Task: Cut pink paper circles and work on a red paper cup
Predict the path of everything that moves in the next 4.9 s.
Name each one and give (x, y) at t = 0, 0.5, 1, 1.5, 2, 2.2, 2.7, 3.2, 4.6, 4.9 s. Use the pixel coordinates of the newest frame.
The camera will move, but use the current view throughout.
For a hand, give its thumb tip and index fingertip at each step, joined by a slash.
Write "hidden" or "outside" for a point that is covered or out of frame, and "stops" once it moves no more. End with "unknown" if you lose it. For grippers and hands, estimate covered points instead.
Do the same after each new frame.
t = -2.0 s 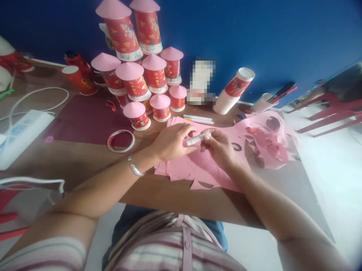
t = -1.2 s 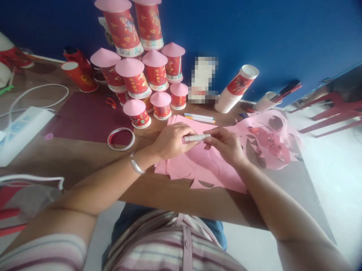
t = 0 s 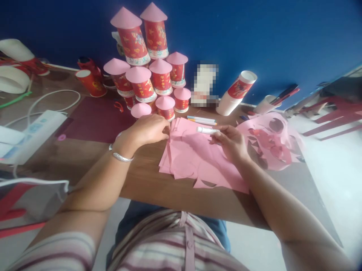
white glue stick: (208, 131) (218, 131) (208, 132) (208, 133) (227, 122) (232, 118) stops
small glue stick cap: hidden hidden (193, 129) (198, 132) (219, 120) (226, 114) stops
pink paper circle cone: hidden hidden hidden hidden (197, 140) (197, 140) (199, 139) (197, 136) (194, 130) (195, 130)
left hand: (169, 132)/(166, 133) (178, 129)/(181, 130) (196, 135)/(197, 130) (198, 136)/(198, 130) (188, 142)/(191, 125) (188, 141)/(191, 125) (190, 143)/(192, 126) (189, 137)/(191, 123) (195, 124)/(189, 124) (195, 124)/(188, 125)
right hand: (214, 132)/(215, 131) (220, 131)/(216, 131) (214, 131)/(213, 131) (211, 134)/(211, 132) (232, 125)/(230, 122) (227, 125)/(226, 121) (196, 146)/(198, 134) (199, 144)/(200, 129) (202, 136)/(203, 130) (202, 136)/(204, 137)

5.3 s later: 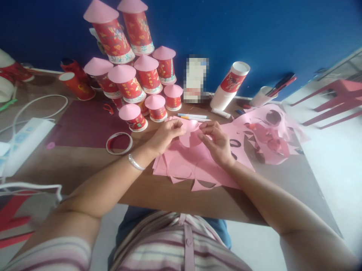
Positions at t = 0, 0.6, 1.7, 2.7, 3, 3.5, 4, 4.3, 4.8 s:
pink paper circle cone: (191, 133) (190, 134) (190, 138) (190, 144) (190, 144) (190, 142) (194, 136) (192, 137) (191, 139)
left hand: (188, 131)/(180, 131) (188, 127)/(182, 127) (192, 133)/(191, 126) (195, 137)/(193, 130) (193, 138)/(194, 127) (192, 135)/(192, 127) stops
right hand: (199, 133)/(200, 137) (203, 133)/(203, 134) (198, 135)/(201, 136) (192, 140)/(194, 127) (192, 141)/(192, 125) (190, 144)/(191, 124) (197, 136)/(201, 119) (195, 137)/(195, 134) (192, 143)/(193, 144)

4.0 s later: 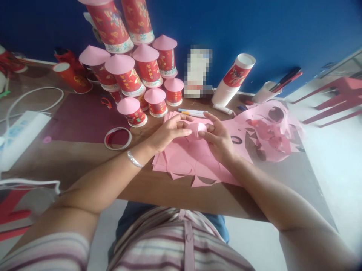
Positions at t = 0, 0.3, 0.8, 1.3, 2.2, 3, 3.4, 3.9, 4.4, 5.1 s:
right hand: (198, 132)/(202, 114) (196, 133)/(196, 130) (193, 138)/(194, 140) (190, 141)/(193, 141) (199, 129)/(197, 140) (195, 134)/(196, 137) (196, 136)/(197, 137) (197, 134)/(196, 135) (211, 120)/(201, 130) (201, 129)/(201, 134)

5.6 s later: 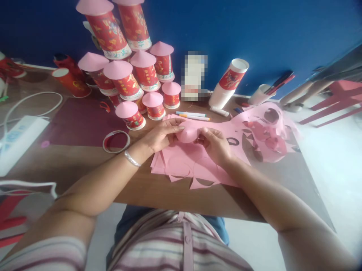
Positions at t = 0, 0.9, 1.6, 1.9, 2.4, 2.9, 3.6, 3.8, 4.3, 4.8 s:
pink paper circle cone: (188, 132) (190, 133) (190, 132) (190, 131) (190, 129) (186, 129) (146, 135) (145, 137) (146, 139) (147, 139)
left hand: (185, 126)/(187, 123) (187, 128)/(186, 125) (185, 123)/(184, 128) (186, 125)/(184, 123) (183, 124)/(181, 118) (182, 124)/(178, 120) (140, 136)/(136, 131) (138, 136)/(134, 131) (139, 138)/(141, 134) (145, 139)/(152, 134)
right hand: (203, 128)/(197, 137) (200, 130)/(195, 138) (196, 134)/(196, 136) (198, 132)/(198, 124) (197, 132)/(197, 123) (195, 133)/(195, 125) (190, 138)/(188, 135) stops

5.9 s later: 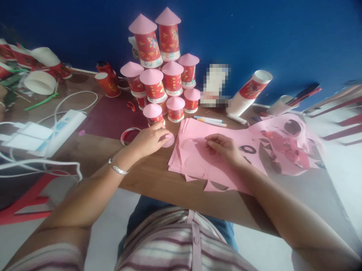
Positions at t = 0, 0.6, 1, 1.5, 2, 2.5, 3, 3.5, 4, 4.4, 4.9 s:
left hand: (168, 138)/(171, 135) (167, 147)/(170, 128) (166, 148)/(171, 130) (167, 145)/(167, 133) (163, 145)/(165, 135) (164, 150)/(169, 135) (157, 148)/(165, 130) (155, 144)/(166, 135) (170, 147)/(173, 130) (175, 145)/(180, 131) (172, 146)/(177, 128)

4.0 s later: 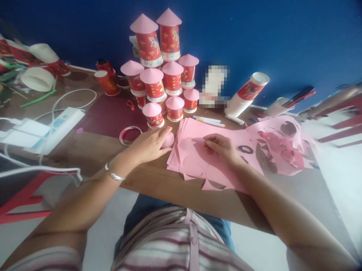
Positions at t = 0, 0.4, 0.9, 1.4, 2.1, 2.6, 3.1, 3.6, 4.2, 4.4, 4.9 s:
pink paper circle cone: (167, 139) (168, 139) (166, 140) (165, 140) (165, 139) (166, 140) (168, 141) (162, 150) (159, 151) (159, 151) (184, 140)
left hand: (169, 146)/(172, 130) (174, 144)/(179, 130) (171, 145)/(176, 127) (173, 147)/(175, 126) (161, 145)/(166, 128) (158, 144)/(164, 126) (163, 146)/(171, 133) (159, 154)/(166, 139) (160, 154)/(164, 138) (160, 156)/(163, 138) (180, 134)/(181, 133)
right hand: (205, 142)/(203, 140) (205, 142)/(204, 140) (204, 142)/(204, 140) (205, 142)/(204, 140) (204, 142)/(204, 140) (205, 142)/(203, 140) (205, 142)/(204, 140) (200, 146)/(199, 143) (164, 149)/(170, 154) (164, 150)/(168, 153) (189, 143)/(195, 148)

